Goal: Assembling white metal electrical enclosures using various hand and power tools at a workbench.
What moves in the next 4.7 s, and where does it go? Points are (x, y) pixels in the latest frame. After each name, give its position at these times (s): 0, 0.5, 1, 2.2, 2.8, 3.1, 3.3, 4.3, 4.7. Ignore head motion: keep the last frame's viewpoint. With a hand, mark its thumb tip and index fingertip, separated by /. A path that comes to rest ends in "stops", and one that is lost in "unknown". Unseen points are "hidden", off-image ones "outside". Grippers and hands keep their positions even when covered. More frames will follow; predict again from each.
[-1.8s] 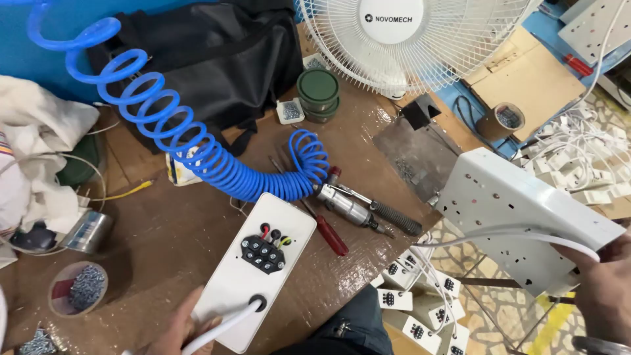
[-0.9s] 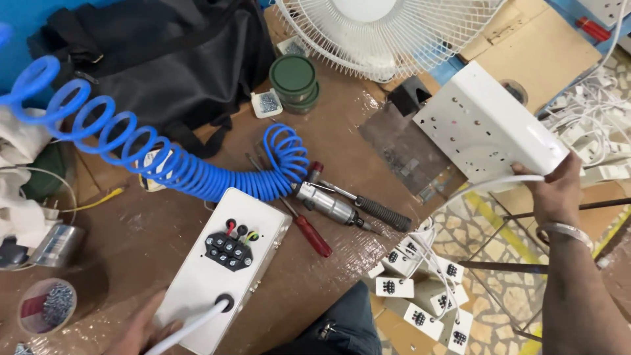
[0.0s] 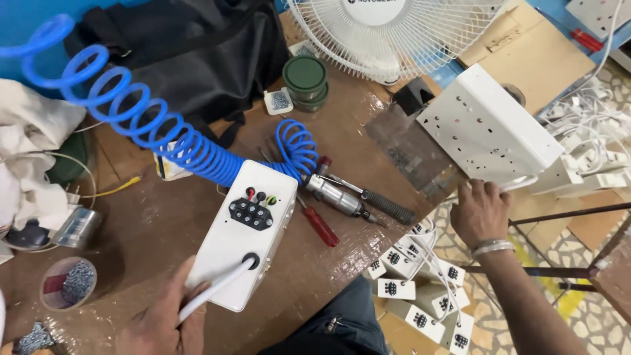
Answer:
white metal enclosure with cable: (245, 235) (262, 242) (327, 278) (464, 152) (458, 146) stops
left hand: (202, 298)/(188, 258) (221, 298)/(207, 265) unknown
right hand: (458, 205)/(463, 182) (424, 204)/(431, 205) (324, 223)/(314, 232) (475, 156)/(502, 114) (473, 152)/(493, 119) (450, 204)/(457, 174) (382, 244)/(399, 199) (349, 347)/(345, 327) unknown

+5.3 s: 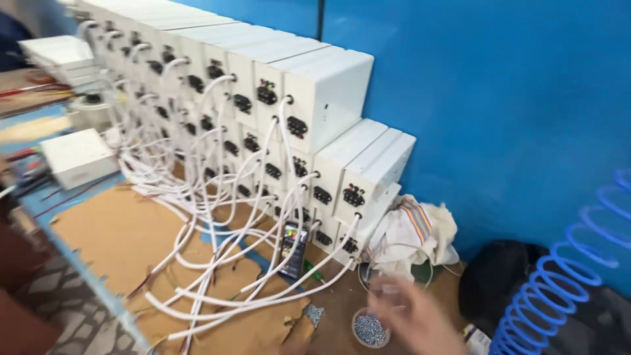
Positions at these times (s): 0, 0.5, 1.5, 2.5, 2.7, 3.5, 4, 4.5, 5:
white metal enclosure with cable: (375, 177) (374, 152) outside outside outside outside outside outside outside
right hand: (376, 305)/(377, 284) (370, 135)/(410, 144) outside outside outside outside outside outside outside

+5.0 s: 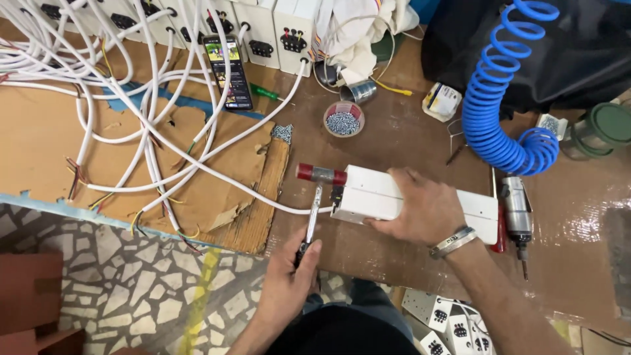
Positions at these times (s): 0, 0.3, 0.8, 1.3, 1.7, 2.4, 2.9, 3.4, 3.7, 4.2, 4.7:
white metal enclosure with cable: (416, 205) (419, 208) (419, 208) (414, 217) (427, 219) (416, 216) (413, 213) (413, 212) (416, 207) (418, 214) (431, 219)
red-headed mallet with black grip: (310, 232) (312, 208) (550, 206) (569, 213) (540, 182) (411, 137) (349, 153) (354, 150) (360, 157) (543, 168) (610, 253)
left hand: (316, 246)/(318, 226) (324, 228)/(328, 209) (452, 246)/(444, 174) (447, 251)/(439, 198) (444, 251)/(432, 196) (436, 251)/(422, 190) (433, 248)/(419, 193) (435, 250)/(420, 188) (439, 245)/(421, 186) (440, 246)/(426, 190) (452, 252)/(443, 193)
right hand: (372, 224)/(392, 173) (363, 238)/(391, 174) (547, 225)/(545, 237) (552, 220)/(560, 222) (531, 192)/(539, 200) (402, 152)/(429, 150) (360, 170)/(399, 146) (368, 172)/(402, 150) (381, 165)/(408, 150) (529, 180)/(538, 172) (542, 235)/(513, 210)

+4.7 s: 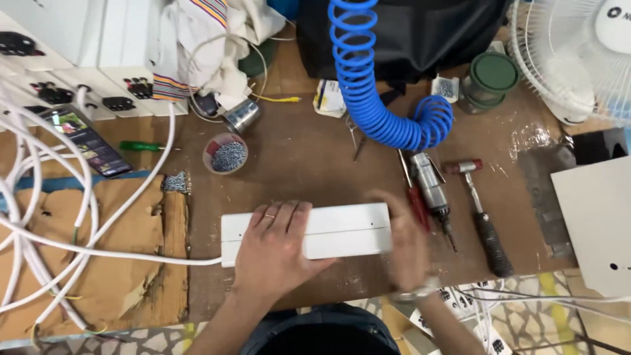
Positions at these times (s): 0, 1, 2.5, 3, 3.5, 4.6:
white metal enclosure with cable: (306, 234) (316, 236) (314, 221) (309, 221) (326, 228) (308, 240)
red-headed mallet with black grip: (479, 212) (479, 212) (161, 210) (166, 195) (489, 241) (472, 165)
left hand: (334, 261)/(306, 205) (271, 234)/(256, 216) (338, 252)/(307, 202) (335, 253)/(307, 200) (348, 257)/(320, 202) (363, 251)/(344, 203)
right hand: (405, 219)/(387, 195) (417, 205)/(383, 206) (205, 203)/(227, 166) (233, 186)/(246, 156) (478, 240)/(494, 256) (461, 178)/(475, 183)

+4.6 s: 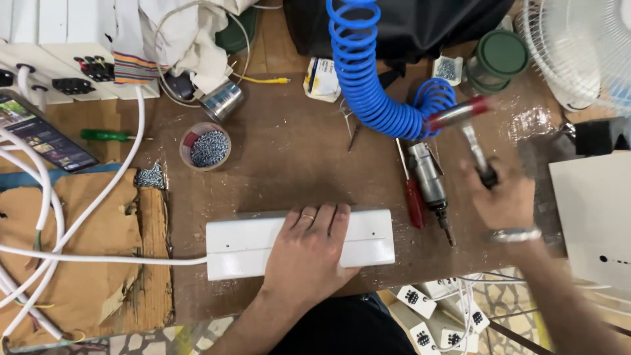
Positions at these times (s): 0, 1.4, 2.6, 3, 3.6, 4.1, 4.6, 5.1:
red-headed mallet with black grip: (480, 163) (461, 329) stops
silver pneumatic screwdriver with blue coiled hose: (428, 179) (508, 215) (468, 203) (477, 210) (512, 206) (528, 213) (526, 214) (513, 201)
small metal screw: hidden hidden (311, 260) (324, 252) (355, 246) (364, 248) stops
left hand: (360, 258)/(340, 205) (212, 145)/(210, 137) (298, 276)/(306, 258) (311, 267)/(319, 250) (345, 256)/(349, 243) (359, 259)/(359, 233) (360, 258)/(353, 220) (369, 253)/(359, 209)
right hand: (463, 170)/(477, 176) (523, 218)/(494, 210) (489, 194)/(443, 170) (491, 201)/(457, 174) (527, 193)/(494, 167) (520, 212)/(488, 186) (514, 215)/(486, 190) (470, 211)/(458, 179)

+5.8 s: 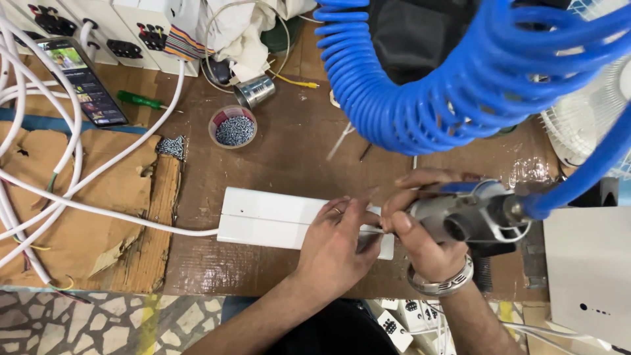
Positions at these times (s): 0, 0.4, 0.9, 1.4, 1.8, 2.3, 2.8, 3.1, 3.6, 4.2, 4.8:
silver pneumatic screwdriver with blue coiled hose: (458, 217) (455, 220) (448, 220) (453, 204) (455, 208) (461, 209) (514, 251) (516, 293) (464, 289) (375, 258) (368, 233)
small metal screw: hidden hidden hidden hidden hidden hidden hidden hidden hidden (257, 269) (251, 252)
left hand: (376, 240)/(370, 192) (376, 240)/(369, 196) (375, 238)/(371, 193) (376, 238)/(369, 192) (375, 240)/(370, 190) (387, 262)/(373, 188) (292, 153)/(294, 143) (237, 126)/(237, 129) (241, 134)/(243, 130) (244, 275)/(255, 268) (243, 261)/(249, 247)
right hand: (399, 215)/(411, 180) (390, 224)/(399, 187) (385, 226)/(392, 200) (391, 214)/(395, 191) (391, 214)/(397, 199) (396, 220)/(396, 214) (498, 245)/(490, 224) (500, 292)/(481, 264) (461, 278)/(446, 255) (359, 242)/(352, 220) (345, 221)/(338, 203)

